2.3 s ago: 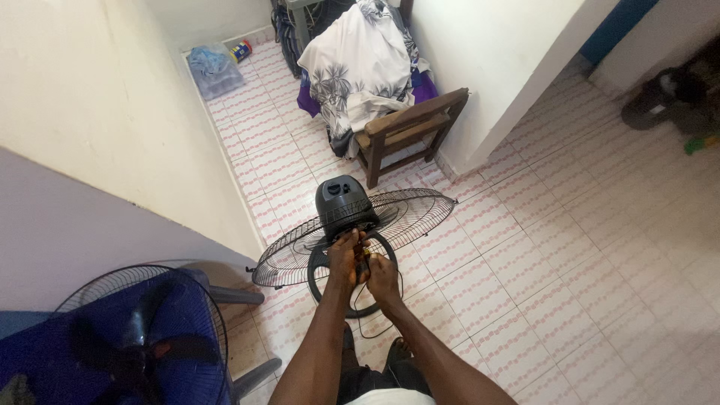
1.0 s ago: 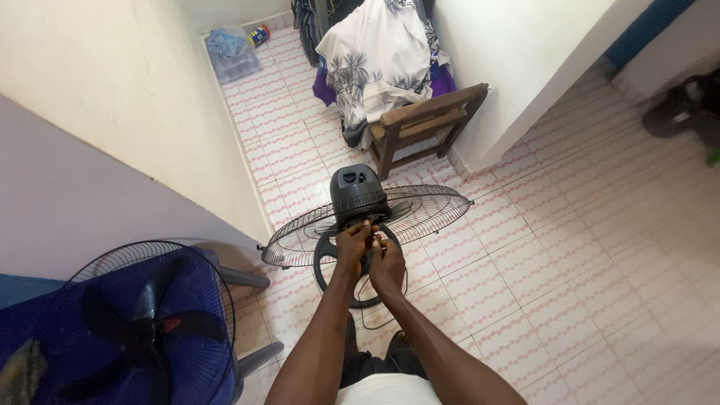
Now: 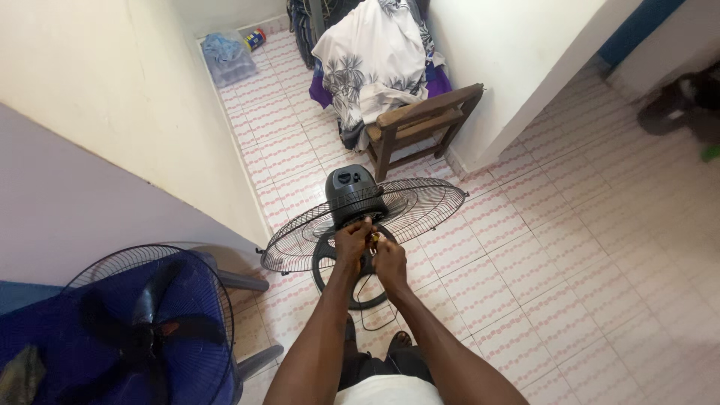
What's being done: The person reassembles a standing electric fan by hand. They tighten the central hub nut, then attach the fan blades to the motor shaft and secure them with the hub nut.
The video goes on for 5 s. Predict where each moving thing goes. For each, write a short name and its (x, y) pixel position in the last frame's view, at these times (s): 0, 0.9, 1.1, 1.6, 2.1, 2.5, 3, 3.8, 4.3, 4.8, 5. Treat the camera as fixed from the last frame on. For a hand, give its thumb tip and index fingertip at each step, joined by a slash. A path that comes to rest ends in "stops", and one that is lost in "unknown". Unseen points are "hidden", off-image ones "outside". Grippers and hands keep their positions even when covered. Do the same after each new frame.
yellow and black screwdriver: (375, 237) (371, 239) (370, 239) (371, 238) (370, 238) (369, 237) (371, 234) (377, 261) (368, 254) stops
left hand: (369, 217)/(374, 224) (359, 222)/(361, 225) (362, 224)/(361, 225) (362, 224)/(362, 229) (364, 224)/(363, 225) (364, 221)/(363, 224) (364, 225)/(364, 228) (358, 241)/(362, 237) (358, 231)/(357, 231) stops
right hand: (379, 240)/(376, 249) (367, 242)/(374, 240) (368, 240)/(374, 240) (369, 237)/(374, 240) (367, 236)/(375, 242) (379, 231)/(365, 243) (368, 232)/(369, 232) (375, 263)/(377, 260) (368, 258)/(366, 247) (366, 262)/(364, 253) (368, 264)/(368, 254)

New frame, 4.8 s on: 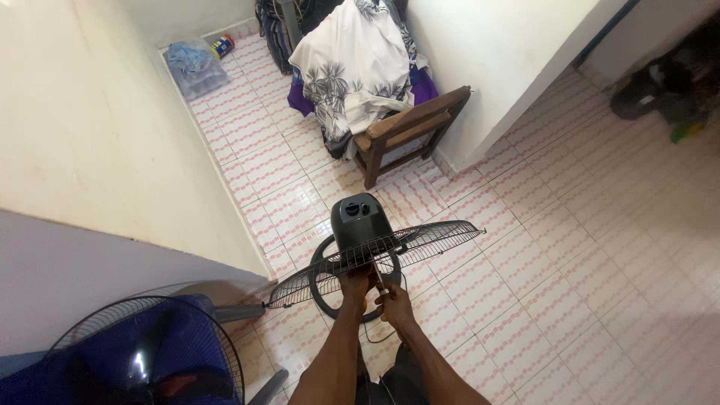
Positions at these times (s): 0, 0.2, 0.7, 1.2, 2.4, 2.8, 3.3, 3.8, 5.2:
left hand: (370, 261)/(369, 264) (370, 263)/(369, 263) (371, 262)/(370, 262) (374, 264)/(374, 263) (363, 255)/(369, 253) (375, 262)/(378, 267) (370, 260)/(373, 262) (371, 264)/(372, 268) (376, 268)/(374, 280)
right hand: (384, 295)/(379, 285) (385, 296)/(382, 284) (383, 292)/(382, 284) (385, 285)/(383, 286) (377, 285)/(384, 290) (382, 284)/(381, 290) (375, 282)/(374, 287) stops

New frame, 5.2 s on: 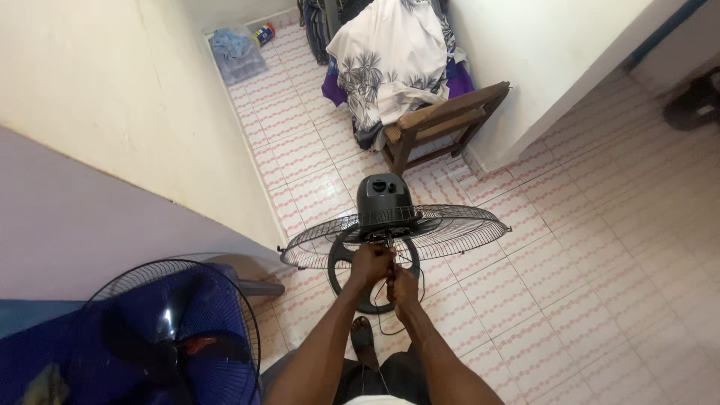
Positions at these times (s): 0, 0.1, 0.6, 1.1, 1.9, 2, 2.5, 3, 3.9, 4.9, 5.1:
yellow and black screwdriver: (391, 268) (394, 268) (396, 267) (402, 270) (400, 272) (398, 267) (397, 267) (394, 272) (398, 271) (377, 277) (374, 273)
left hand: (394, 250)/(391, 262) (394, 252)/(391, 260) (400, 254)/(395, 265) (401, 254)/(394, 264) (400, 257)/(392, 260) (397, 255)/(390, 261) (398, 256)/(391, 264) (396, 254)/(391, 261) (400, 253)/(393, 263) (365, 249)/(364, 248) (368, 246)/(371, 247)
right hand: (395, 264)/(387, 274) (395, 268)/(393, 270) (397, 272)/(392, 277) (399, 272)/(404, 269) (401, 269)/(402, 262) (398, 269)/(397, 263) (397, 270)/(401, 263) (399, 264)/(392, 272) (396, 271)/(394, 272) (376, 274)/(369, 281) (374, 272)/(365, 278)

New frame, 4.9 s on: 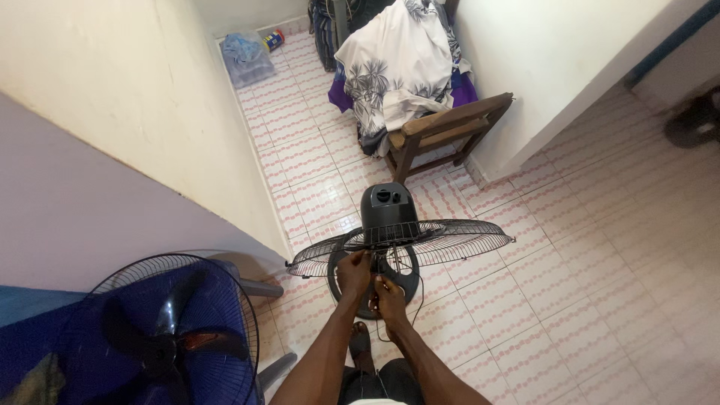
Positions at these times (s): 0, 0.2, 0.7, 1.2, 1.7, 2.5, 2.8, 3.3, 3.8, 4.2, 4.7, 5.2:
yellow and black screwdriver: (378, 281) (375, 277) (374, 273) (372, 273) (370, 274) (368, 269) (371, 270) (371, 271) (369, 269) (365, 262) (359, 260) (356, 259)
right hand: (378, 277)/(370, 285) (375, 276)/(366, 281) (371, 273)/(364, 280) (370, 273)/(364, 278) (363, 276)/(368, 277) (363, 271)/(366, 273) (363, 271)/(363, 278) (363, 275)/(365, 279) (358, 273)/(362, 280) (362, 263)/(352, 272) (372, 255)/(374, 266) (380, 252)/(372, 259)

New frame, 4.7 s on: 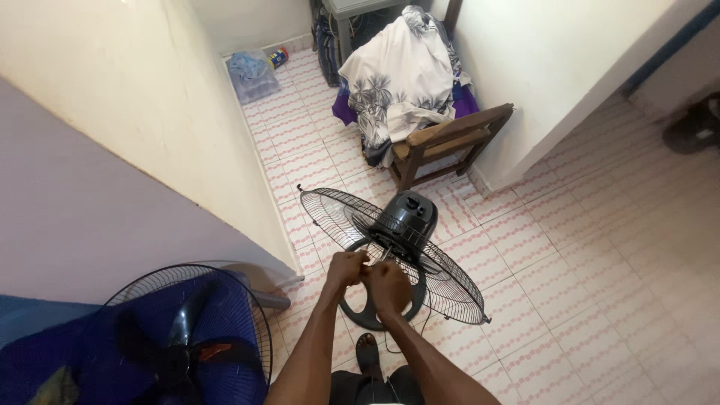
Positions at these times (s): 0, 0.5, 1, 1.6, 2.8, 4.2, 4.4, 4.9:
left hand: (365, 249)/(369, 260) (361, 251)/(370, 263) (371, 253)/(373, 271) (374, 254)/(371, 279) (369, 251)/(384, 275) (379, 262)/(381, 271) (380, 263)/(372, 274) (376, 261)/(381, 277)
right hand: (378, 260)/(381, 271) (386, 257)/(378, 265) (389, 258)/(378, 264) stops

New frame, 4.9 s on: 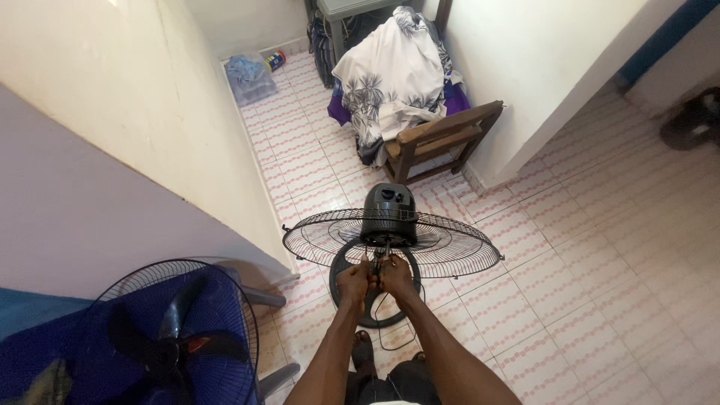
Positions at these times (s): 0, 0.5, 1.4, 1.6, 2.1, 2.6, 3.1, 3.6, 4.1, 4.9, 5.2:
yellow and black screwdriver: (366, 263) (364, 259) (364, 262) (365, 262) (387, 294) (406, 280) (404, 279) (405, 277) (408, 275) (412, 274) (412, 270)
left hand: (367, 258)/(372, 274) (360, 254)/(370, 265) (369, 259)/(367, 270) (369, 263)/(367, 273) (385, 280)/(387, 287) (391, 257)/(388, 268) (399, 247)/(397, 253) stops
right hand: (385, 258)/(378, 263) (385, 256)/(378, 262) (385, 257)/(378, 264) (384, 257)/(377, 263) (395, 273)/(384, 285) (405, 282)/(403, 282) (407, 280)/(403, 277) (409, 279)/(404, 278) (408, 276)/(406, 276) (406, 278)/(416, 271) (415, 271)/(408, 279)

